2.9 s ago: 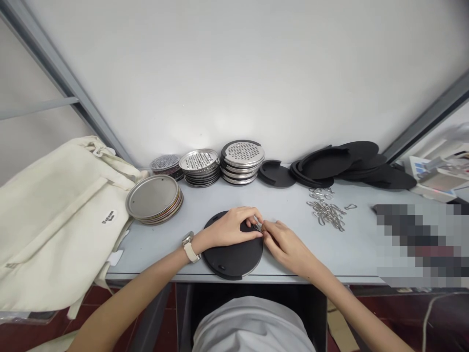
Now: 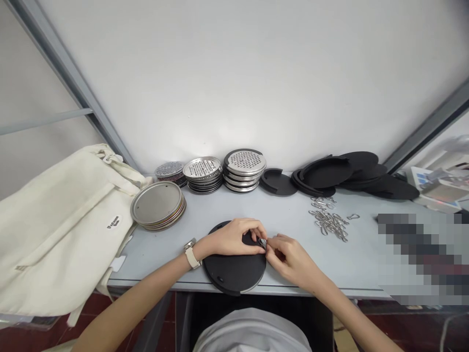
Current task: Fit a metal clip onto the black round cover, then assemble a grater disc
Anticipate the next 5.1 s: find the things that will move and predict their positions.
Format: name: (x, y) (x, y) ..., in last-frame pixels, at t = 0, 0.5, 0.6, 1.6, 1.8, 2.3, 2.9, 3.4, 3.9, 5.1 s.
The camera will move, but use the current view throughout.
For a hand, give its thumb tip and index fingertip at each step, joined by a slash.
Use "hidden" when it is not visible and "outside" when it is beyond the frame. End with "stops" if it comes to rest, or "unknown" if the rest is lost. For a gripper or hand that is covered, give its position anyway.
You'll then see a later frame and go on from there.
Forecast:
small metal clip: (263, 243) (258, 233) (258, 234) (262, 239) (263, 240) (262, 239) (263, 241) (263, 243) (262, 237) (263, 239)
right hand: (267, 247)/(277, 260) (263, 239)/(265, 252) (262, 240)/(267, 254) (265, 245)/(273, 260) (266, 247)/(278, 262) stops

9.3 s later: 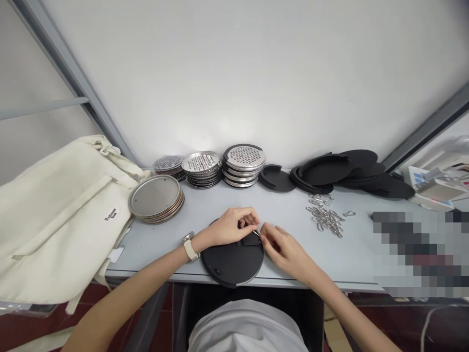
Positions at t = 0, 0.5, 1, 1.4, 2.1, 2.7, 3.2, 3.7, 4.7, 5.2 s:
left hand: (257, 227)/(259, 227) (261, 246)/(261, 234) (257, 248)/(264, 231) (258, 250)/(267, 232) (257, 249)/(268, 232) (257, 247)/(267, 230) (256, 242)/(264, 227) (256, 243)/(265, 227) (255, 223)/(256, 226) (257, 225)/(257, 228)
right hand: (263, 237)/(267, 246) (263, 238)/(271, 253) (262, 240)/(272, 253) (263, 242)/(275, 256) (265, 243)/(270, 253) (268, 243)/(271, 250) (263, 237)/(270, 248) (264, 236)/(270, 249) (263, 239)/(264, 242) (263, 236)/(268, 247)

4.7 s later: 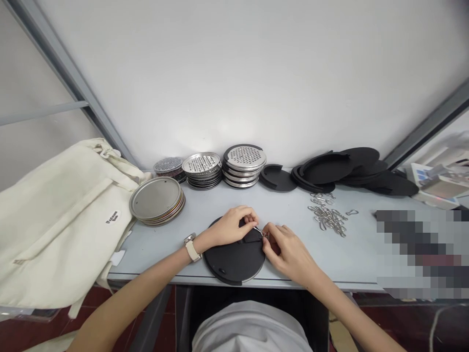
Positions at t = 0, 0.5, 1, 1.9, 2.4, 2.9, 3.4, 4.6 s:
left hand: (257, 223)/(258, 227) (259, 226)/(259, 228) (261, 228)/(258, 233) (261, 241)/(264, 230) (261, 239)/(262, 230) (261, 236)/(265, 233) (262, 239)/(264, 229) (264, 246)/(265, 229)
right hand: (266, 240)/(266, 243) (266, 236)/(270, 248) stops

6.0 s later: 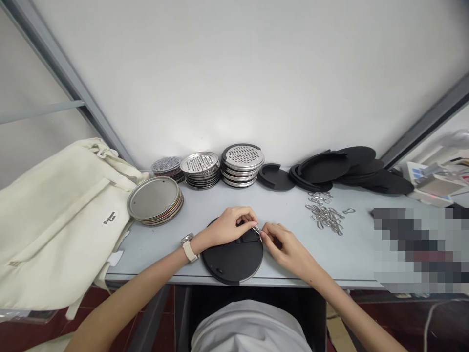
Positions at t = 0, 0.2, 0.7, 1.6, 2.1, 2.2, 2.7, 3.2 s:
left hand: (257, 224)/(258, 227) (258, 228)/(257, 229) (260, 238)/(260, 230) (260, 241)/(261, 229) (261, 241)/(263, 230) (261, 241)/(263, 230) (259, 241)/(263, 231) (257, 239)/(262, 231)

